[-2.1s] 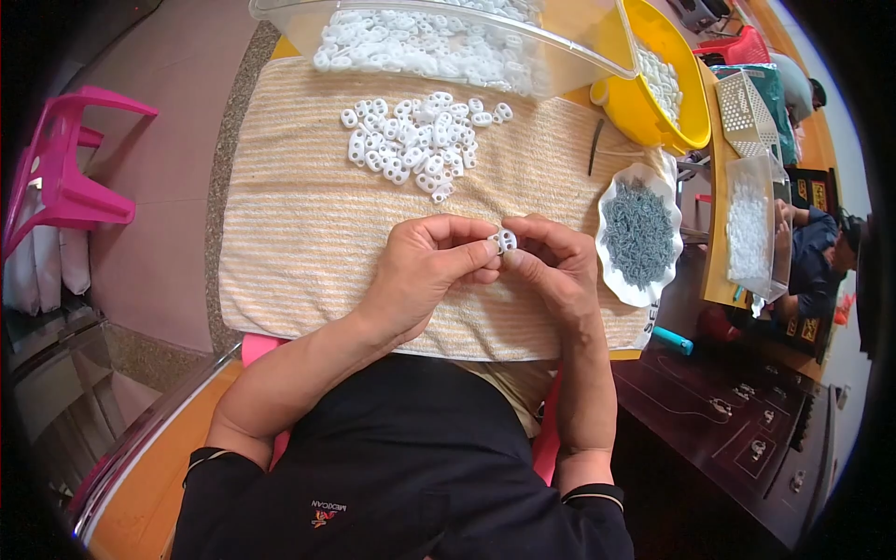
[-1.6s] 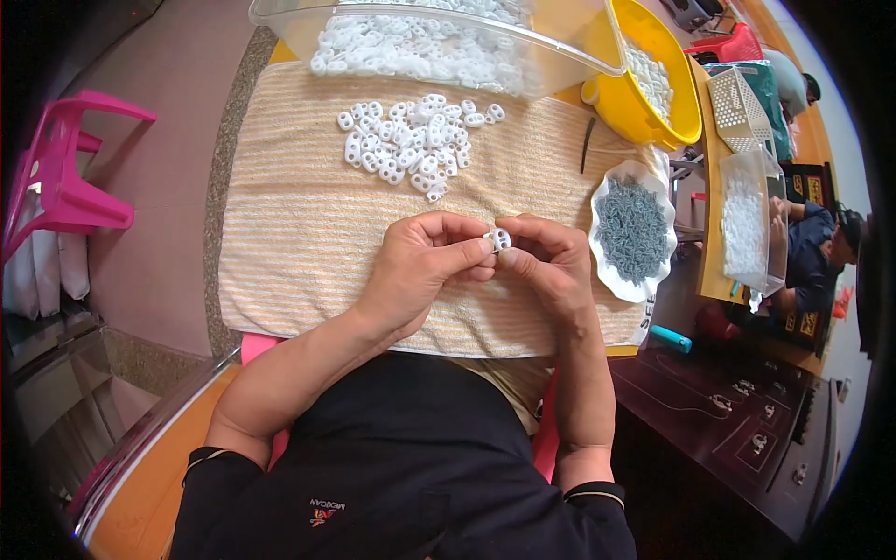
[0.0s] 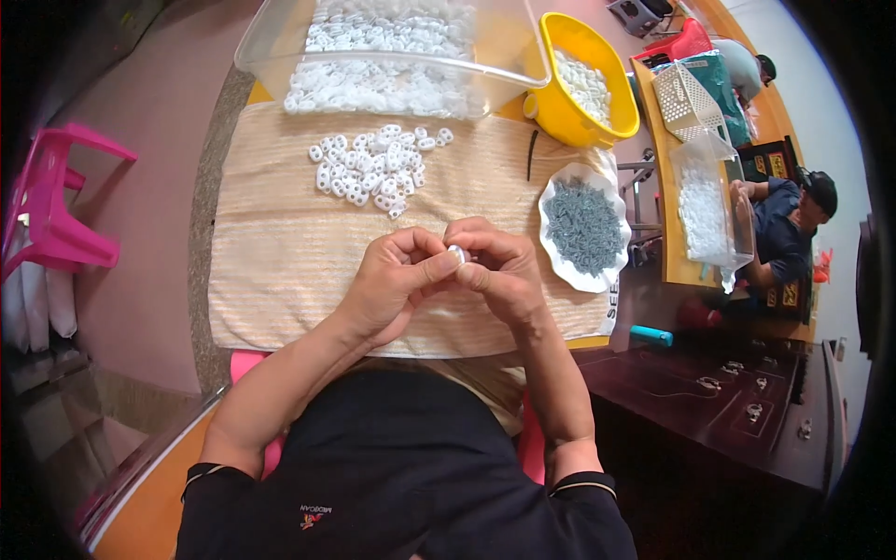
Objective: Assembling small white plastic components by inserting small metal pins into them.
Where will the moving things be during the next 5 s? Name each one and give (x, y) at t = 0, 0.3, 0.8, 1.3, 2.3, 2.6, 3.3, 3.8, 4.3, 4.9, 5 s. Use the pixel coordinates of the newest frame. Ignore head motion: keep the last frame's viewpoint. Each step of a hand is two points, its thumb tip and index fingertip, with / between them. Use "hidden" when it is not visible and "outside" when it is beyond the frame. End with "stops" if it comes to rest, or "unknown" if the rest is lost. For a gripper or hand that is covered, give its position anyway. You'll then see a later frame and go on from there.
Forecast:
white oval plastic housing: (445, 136) (445, 136) (445, 136) (445, 136) (445, 144) (446, 147) (432, 177) stops
right hand: (462, 276)/(452, 245) (457, 267)/(451, 243) (634, 118)/(637, 112) (469, 181)/(469, 165) (449, 148)/(446, 131) (452, 148)/(455, 143) (450, 167)/(450, 165) (444, 233)/(430, 219) (459, 232)/(456, 219) (543, 256)/(554, 242) (542, 253)/(553, 242)

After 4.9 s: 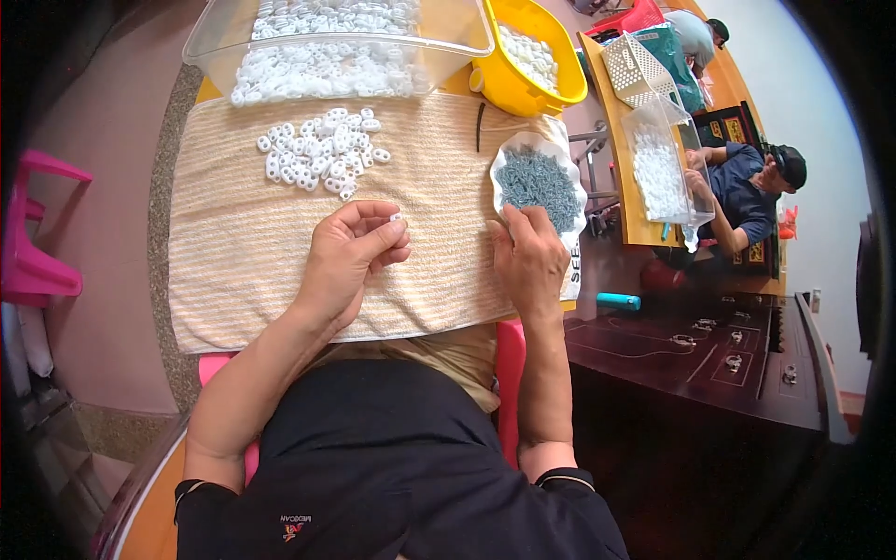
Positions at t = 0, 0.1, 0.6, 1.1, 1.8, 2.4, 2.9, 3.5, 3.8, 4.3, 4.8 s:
small white plastic insert: (396, 218) (397, 218) (397, 219) (397, 221) (417, 227) stops
left hand: (399, 222)/(397, 214) (399, 223)/(397, 215) (399, 223)/(396, 214) (399, 224)/(397, 217) (408, 233)/(409, 222) stops
right hand: (500, 224)/(510, 210) (499, 222)/(508, 209) (499, 219)/(507, 209) (499, 217)/(502, 213) (431, 230)/(428, 227) (430, 235)/(424, 231) (427, 238)/(421, 234) unknown

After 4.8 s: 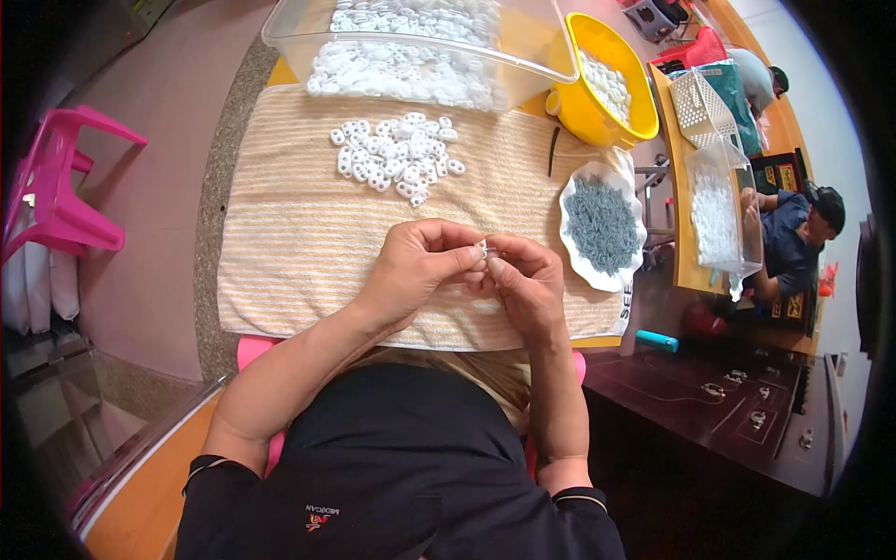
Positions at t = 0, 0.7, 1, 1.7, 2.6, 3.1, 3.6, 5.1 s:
white oval plastic housing: (456, 167) (456, 167) (453, 165) hidden hidden hidden hidden (468, 206)
small white plastic insert: (482, 249) (418, 178) (419, 179) (429, 186) (431, 186) (432, 191) (432, 189) (449, 212)
left hand: (477, 251)/(482, 242) (412, 183)/(413, 171) (413, 185)/(414, 173) (421, 191)/(422, 179) (425, 193)/(426, 183) (427, 196)/(428, 187) (426, 195)/(428, 184) (442, 214)/(445, 206)
right hand: (494, 263)/(486, 244) (487, 196)/(488, 180) (464, 174)/(467, 163) (476, 191)/(475, 181) (476, 197)/(478, 188) (488, 203)/(483, 188) (476, 196)/(474, 189) (471, 223)/(465, 195)

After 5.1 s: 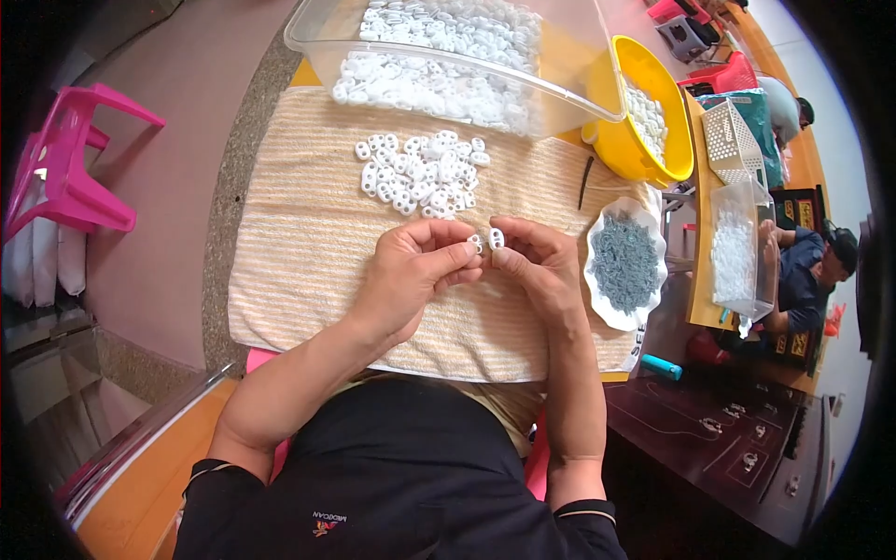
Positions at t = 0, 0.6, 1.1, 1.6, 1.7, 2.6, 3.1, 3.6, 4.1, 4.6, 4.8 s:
white oval plastic housing: (496, 239) (497, 242) (491, 245) (490, 248) (489, 248) (493, 254) (492, 259) (492, 264) stops
small white plastic insert: (475, 244) (475, 247) (475, 248) (476, 249) (477, 249) (482, 254) (481, 258) (482, 262) (485, 263) (486, 263) hidden
left hand: (468, 245)/(471, 236) (468, 248)/(472, 239) (469, 249)/(473, 240) (471, 251)/(475, 242) (472, 251)/(476, 242) (476, 257)/(478, 248) (476, 261)/(480, 252) (475, 266)/(478, 256) (477, 266)/(482, 256) stops
right hand: (496, 255)/(492, 224) (497, 259)/(492, 227) (494, 262)/(488, 229) (491, 264)/(485, 232) (491, 266)/(485, 232) (492, 272)/(486, 239) (492, 275)/(486, 242) (492, 282)/(486, 248) (495, 286)/(489, 251) stops

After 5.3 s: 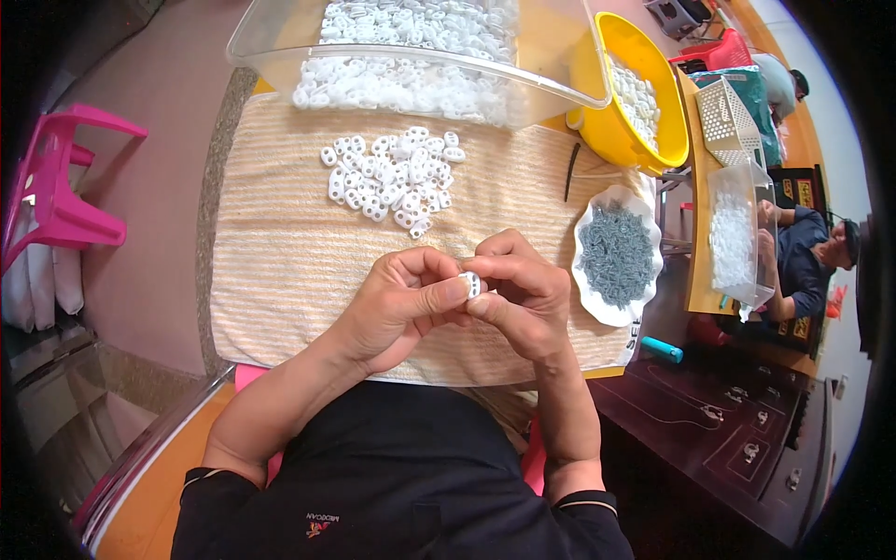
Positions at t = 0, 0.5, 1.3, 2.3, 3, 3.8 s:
white oval plastic housing: (470, 286) (469, 285) (494, 254) hidden hidden hidden
left hand: (460, 282)/(456, 279) (462, 282)/(459, 284) (458, 261)/(461, 265) (473, 276)/(476, 279) (482, 284)/(480, 288) (453, 253)/(468, 253)
right hand: (467, 302)/(464, 263) (467, 301)/(464, 266) (485, 264)/(489, 250) (629, 169)/(636, 153) (455, 206)/(460, 190) (478, 272)/(473, 259)

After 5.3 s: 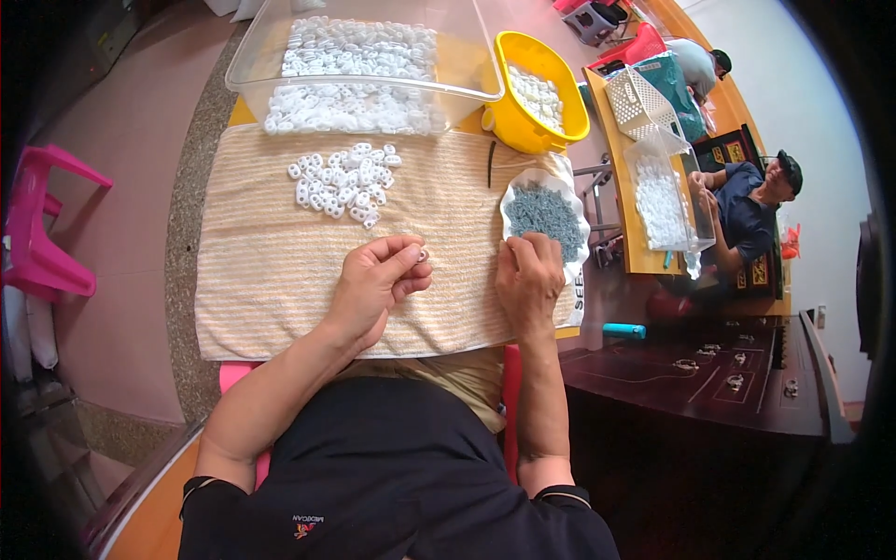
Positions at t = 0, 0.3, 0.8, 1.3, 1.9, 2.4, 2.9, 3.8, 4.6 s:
left hand: (413, 249)/(422, 246) (417, 251)/(423, 246) (424, 259)/(431, 250) (428, 264)/(433, 253) stops
right hand: (509, 247)/(512, 242) (512, 244)/(514, 238) (447, 258)/(444, 253) (445, 260)/(440, 257) (444, 262)/(438, 260) stops

